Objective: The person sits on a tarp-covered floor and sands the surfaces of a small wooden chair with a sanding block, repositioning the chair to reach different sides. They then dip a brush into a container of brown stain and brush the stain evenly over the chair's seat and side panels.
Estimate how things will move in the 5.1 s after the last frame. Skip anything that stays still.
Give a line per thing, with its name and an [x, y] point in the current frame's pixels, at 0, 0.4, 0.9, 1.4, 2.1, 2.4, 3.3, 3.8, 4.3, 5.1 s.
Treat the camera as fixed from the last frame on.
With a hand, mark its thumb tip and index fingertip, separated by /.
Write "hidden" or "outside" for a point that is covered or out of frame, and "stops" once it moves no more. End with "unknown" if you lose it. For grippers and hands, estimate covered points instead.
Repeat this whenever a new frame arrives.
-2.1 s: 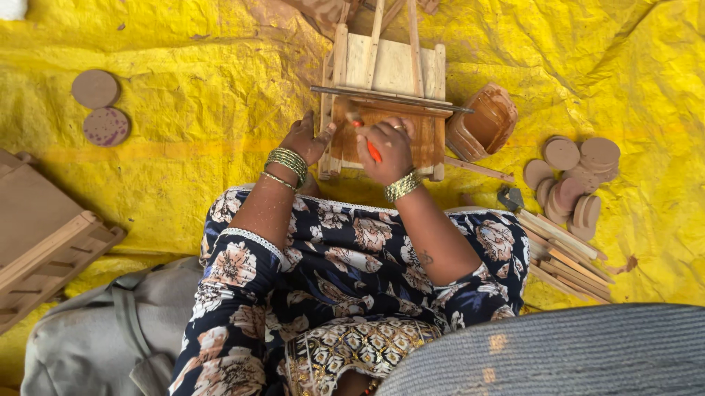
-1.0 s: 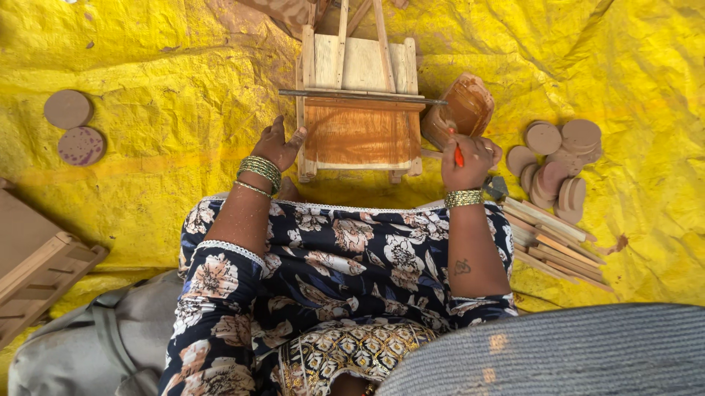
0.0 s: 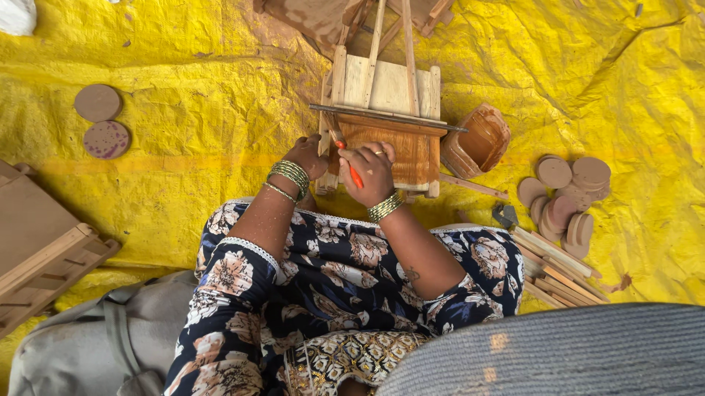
small wooden chair-like frame with metal rod: [383, 122] [380, 121] [375, 123] stops
orange-handled paintbrush: [343, 151] [427, 152] [430, 170] [430, 170] [448, 194] [435, 182] [423, 173] [425, 174] [429, 176] [426, 214]
left hand: [325, 158]/[315, 135] [324, 159]/[312, 134] [317, 159]/[299, 135] [316, 160]/[298, 135] [314, 162]/[295, 136] [313, 162]/[295, 137] [314, 164]/[296, 139] stops
right hand: [344, 159]/[343, 154] [428, 160]/[426, 156] [430, 175]/[429, 172] [431, 173]/[428, 171] [455, 185]/[451, 185] [440, 180]/[438, 181] [423, 174]/[424, 163] [422, 184]/[424, 173] [429, 182]/[430, 174] [426, 220]/[425, 213]

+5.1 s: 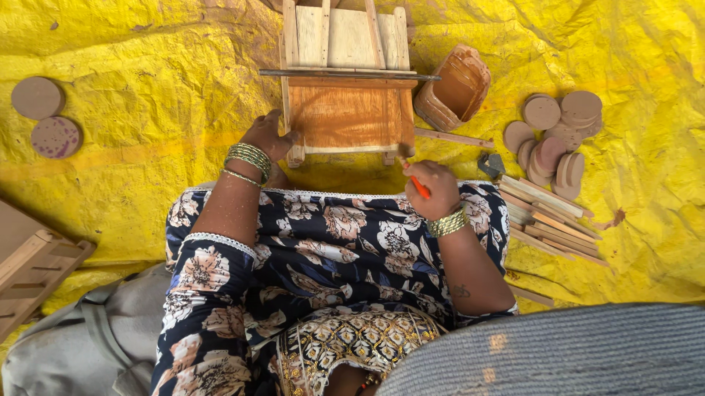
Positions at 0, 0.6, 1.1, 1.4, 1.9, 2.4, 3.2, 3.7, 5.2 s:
orange-handled paintbrush: [411, 173] [416, 171] [330, 179] [336, 169] [363, 152] [358, 153] [348, 164] [347, 166] [341, 186]
right hand: [412, 179]/[410, 172] [412, 177]/[412, 170] [331, 189]/[328, 182] [335, 173]/[337, 170] [363, 150]/[364, 155] [355, 155]/[356, 157] [343, 166]/[343, 165] [343, 165]/[344, 165] [341, 194]/[344, 190]

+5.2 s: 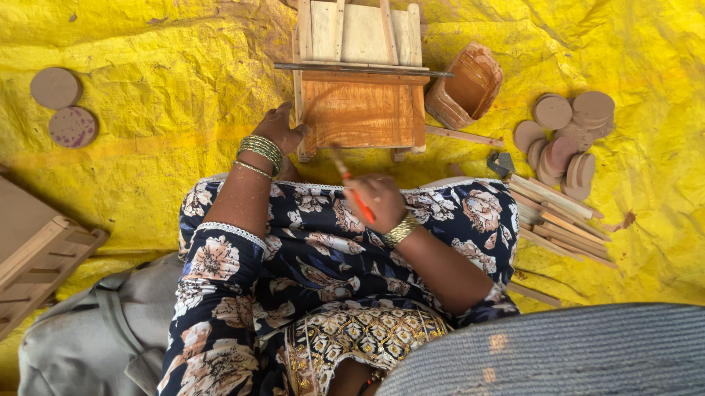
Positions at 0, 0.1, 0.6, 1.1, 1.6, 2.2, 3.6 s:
orange-handled paintbrush: [349, 183] [339, 180] [439, 161] [453, 157] [425, 160] [400, 158] [420, 177]
right hand: [349, 191]/[352, 186] [343, 190]/[345, 185] [435, 156]/[435, 158] [445, 153]/[447, 154] [417, 159]/[421, 152] [403, 165]/[405, 152] [423, 179]/[422, 172]

